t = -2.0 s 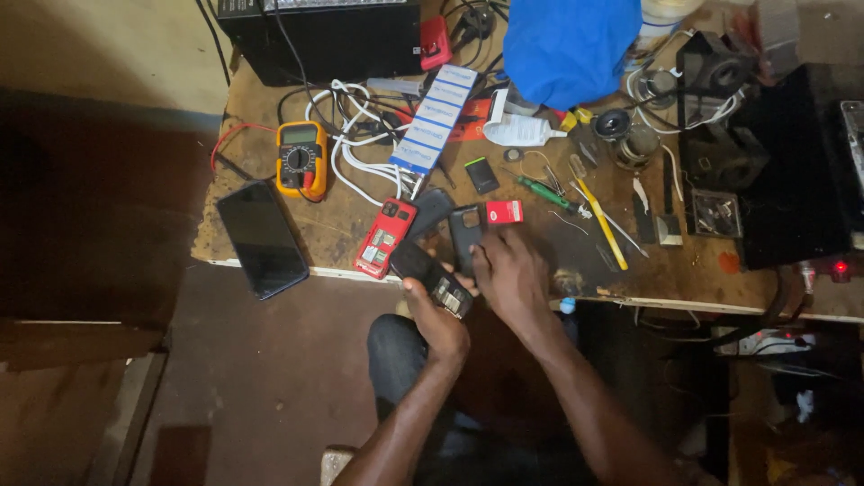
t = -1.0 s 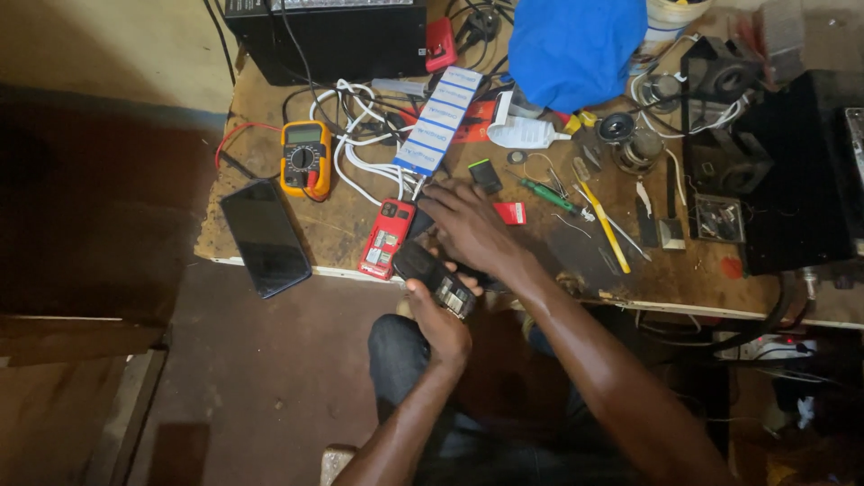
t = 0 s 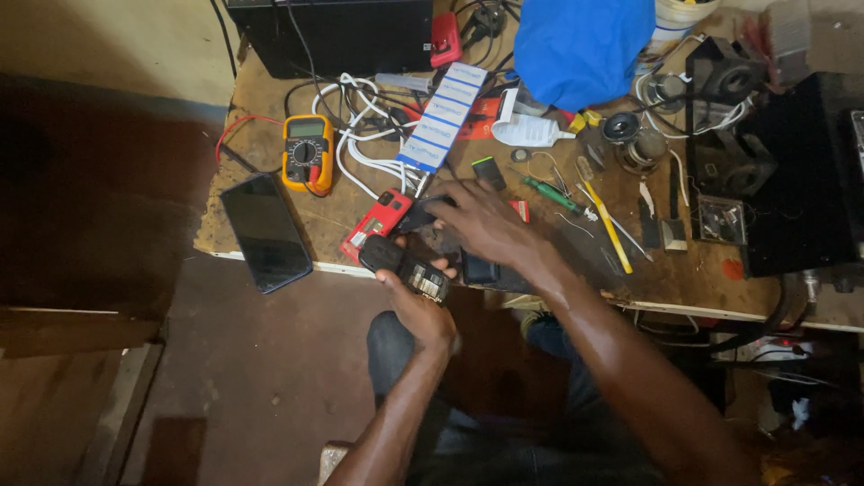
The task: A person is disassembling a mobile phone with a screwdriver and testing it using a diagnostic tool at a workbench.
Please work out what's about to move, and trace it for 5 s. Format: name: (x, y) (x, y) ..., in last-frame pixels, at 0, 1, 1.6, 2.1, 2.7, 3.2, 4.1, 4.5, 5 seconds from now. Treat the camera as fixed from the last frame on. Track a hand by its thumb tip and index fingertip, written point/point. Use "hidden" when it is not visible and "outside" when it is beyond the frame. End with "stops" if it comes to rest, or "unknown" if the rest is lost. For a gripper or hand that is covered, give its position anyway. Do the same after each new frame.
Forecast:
black and silver keypad phone: (405, 269) (448, 289) (491, 311) (502, 311) (508, 303) (507, 302) (531, 317) (525, 323) (494, 301)
dark rounded phone back cover: (423, 216) (454, 263) (520, 305) (510, 311) (508, 300) (508, 299) (531, 314) (524, 322) (493, 298)
left hand: (377, 274)/(411, 245) (405, 261)/(438, 236) (469, 276)/(499, 276) (485, 278)/(528, 315) (480, 280)/(531, 324) (482, 283)/(529, 287) (527, 345)/(552, 324) (533, 354)/(541, 343) (493, 295)/(520, 279)
right hand: (438, 220)/(434, 214) (494, 275)/(494, 262) (507, 268)/(496, 252) (520, 254)/(512, 240) (496, 352)/(519, 295) (500, 353)/(506, 305) (568, 298)/(542, 284) (540, 308)/(523, 292) (539, 292)/(540, 270)

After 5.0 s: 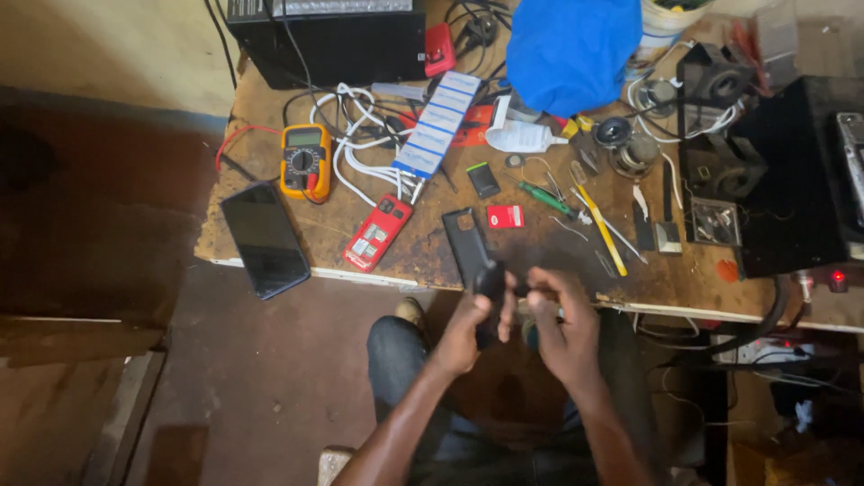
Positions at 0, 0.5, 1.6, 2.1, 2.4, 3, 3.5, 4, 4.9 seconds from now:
black and silver keypad phone: (489, 302) (332, 242) (243, 238) (315, 236) (308, 249) stops
black smartphone: (265, 240) (265, 240) (257, 197) (253, 207) stops
red phone battery: (505, 216) (505, 216) (505, 216) (505, 216) (505, 216) (504, 220) (516, 213) (536, 211) (513, 219)
red universal battery charger with clear clip: (439, 49) (439, 49) (439, 49) (439, 49) (439, 49) (439, 49) (439, 49) (441, 35) (415, 215)
left hand: (488, 296)/(515, 281) (353, 245)/(312, 230) (282, 238)/(229, 244) (339, 246)/(294, 220) (367, 236)/(345, 226) (450, 268)/(443, 259) (454, 158)/(460, 141) (440, 64)/(441, 64) (371, 201)/(391, 196)
right hand: (534, 293)/(534, 272) (529, 269)/(529, 262) (527, 272)/(527, 266) (527, 271)/(527, 267) (526, 258)/(524, 255) (500, 232)/(507, 209) (508, 218)/(517, 216) (529, 213)/(538, 215) (508, 222)/(519, 227)

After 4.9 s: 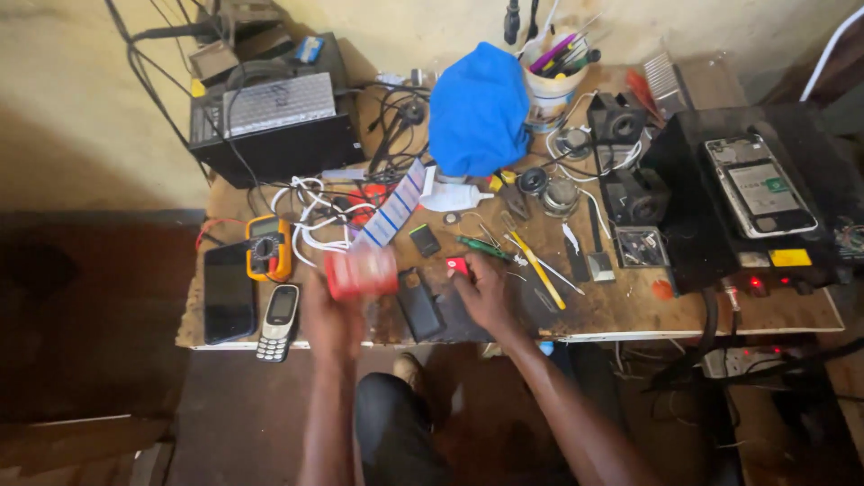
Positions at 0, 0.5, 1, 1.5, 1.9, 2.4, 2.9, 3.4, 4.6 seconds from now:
red phone battery: (458, 266) (465, 271) (477, 275) (444, 335) (455, 335) (457, 347) (469, 349) (484, 347) (458, 332)
red universal battery charger with clear clip: (360, 273) (375, 357) (391, 350) (403, 344) (406, 355) (417, 364) (431, 371) (424, 378) (423, 365)
left hand: (322, 265)/(339, 259) (342, 357)/(370, 332) (383, 353)/(385, 329) (409, 360)/(395, 335) (402, 372)/(391, 350) (385, 349)/(423, 341) (401, 366)/(423, 357) (394, 366)/(439, 343) (391, 349)/(441, 338)
right hand: (453, 269)/(464, 272) (462, 274)/(466, 276) (467, 278)/(476, 273) (442, 344)/(440, 325) (461, 350)/(458, 324) (473, 349)/(459, 342) (475, 356)/(471, 343) (489, 357)/(485, 341) (473, 333)/(453, 324)

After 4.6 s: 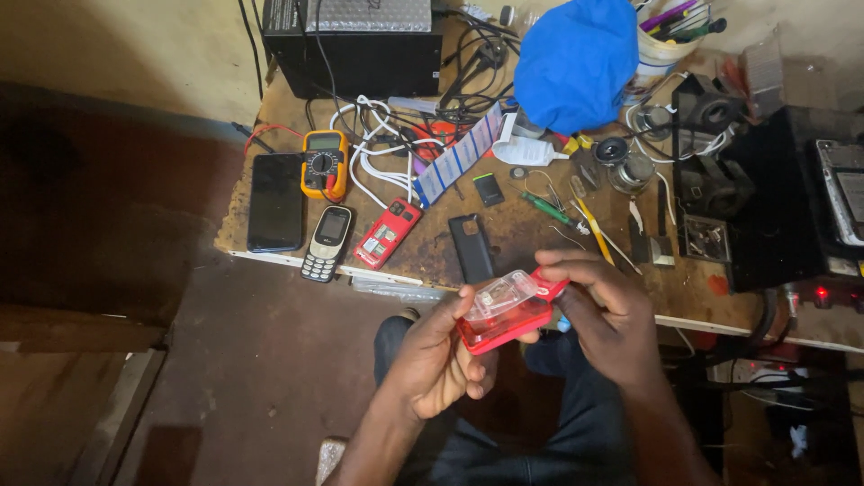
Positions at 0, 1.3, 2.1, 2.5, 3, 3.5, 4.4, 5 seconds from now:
red phone battery: (547, 283) (535, 311) (531, 285) (528, 283) (529, 282) (532, 282) (548, 298) (541, 289)
red universal battery charger with clear clip: (504, 312) (506, 349) (503, 336) (502, 337) (504, 336) (506, 336) (518, 355) (509, 344)
left hand: (468, 290)/(515, 288) (506, 315)/(533, 340) (495, 303)/(528, 333) (496, 308)/(527, 328) (497, 305)/(530, 322) (498, 309)/(527, 320) (514, 330)/(518, 324) (489, 319)/(520, 321)
right hand: (564, 287)/(544, 275) (553, 309)/(524, 296) (549, 291)/(523, 261) (536, 282)/(517, 265) (537, 281)/(518, 263) (539, 284)/(521, 261) (564, 309)/(536, 272) (555, 292)/(532, 265)

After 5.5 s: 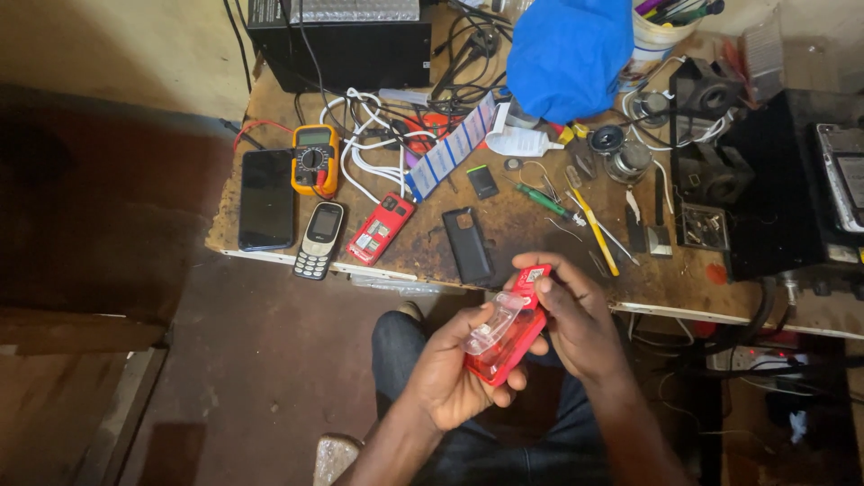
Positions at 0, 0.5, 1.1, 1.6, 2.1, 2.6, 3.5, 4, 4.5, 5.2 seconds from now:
red phone battery: (531, 282) (526, 284) (524, 284) (527, 285) (527, 288) (533, 284) (522, 280) (486, 198) (459, 62) outside
red universal battery charger with clear clip: (504, 337) (503, 339) (504, 340) (504, 341) (502, 341) (500, 337) (488, 329) (468, 256) (453, 135) outside
left hand: (488, 306)/(536, 327) (485, 300)/(532, 322) (486, 299)/(535, 324) (502, 314)/(529, 323) (496, 313)/(520, 315) (477, 300)/(503, 298) (464, 290)/(490, 293) (433, 233)/(455, 226) (421, 125)/(427, 111) outside
right hand: (541, 281)/(518, 264) (538, 281)/(510, 262) (538, 275)/(507, 264) (541, 279)/(509, 265) (537, 287)/(510, 266) (551, 306)/(526, 258) (543, 296)/(525, 252) (523, 247)/(507, 229) (494, 123)/(491, 97) outside

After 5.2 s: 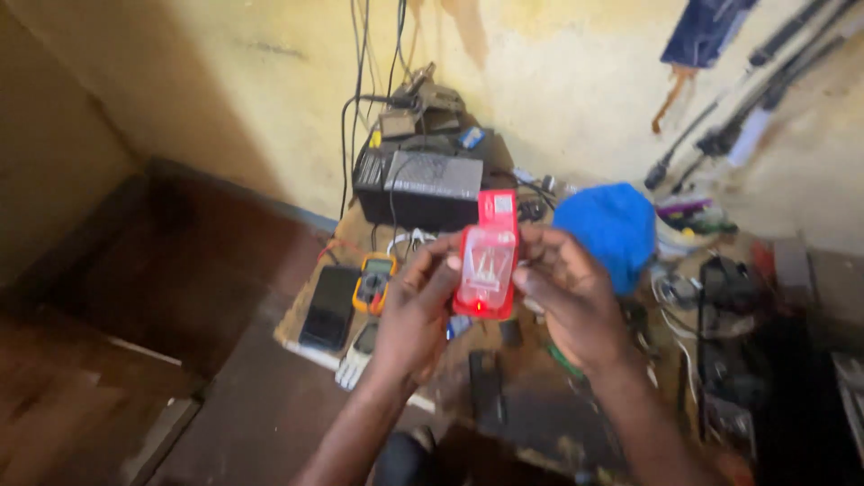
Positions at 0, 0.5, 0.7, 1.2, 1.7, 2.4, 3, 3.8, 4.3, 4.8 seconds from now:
red phone battery: (498, 209) (474, 139) (466, 109) outside outside outside outside outside outside outside
red universal battery charger with clear clip: (486, 273) (463, 206) (460, 175) outside outside outside outside outside stops
left hand: (458, 258)/(466, 235) (437, 190)/(447, 171) (437, 162)/(444, 144) outside outside outside outside outside outside outside
right hand: (515, 275)/(521, 229) (500, 205)/(495, 162) (491, 170)/(488, 134) outside outside outside outside outside outside outside

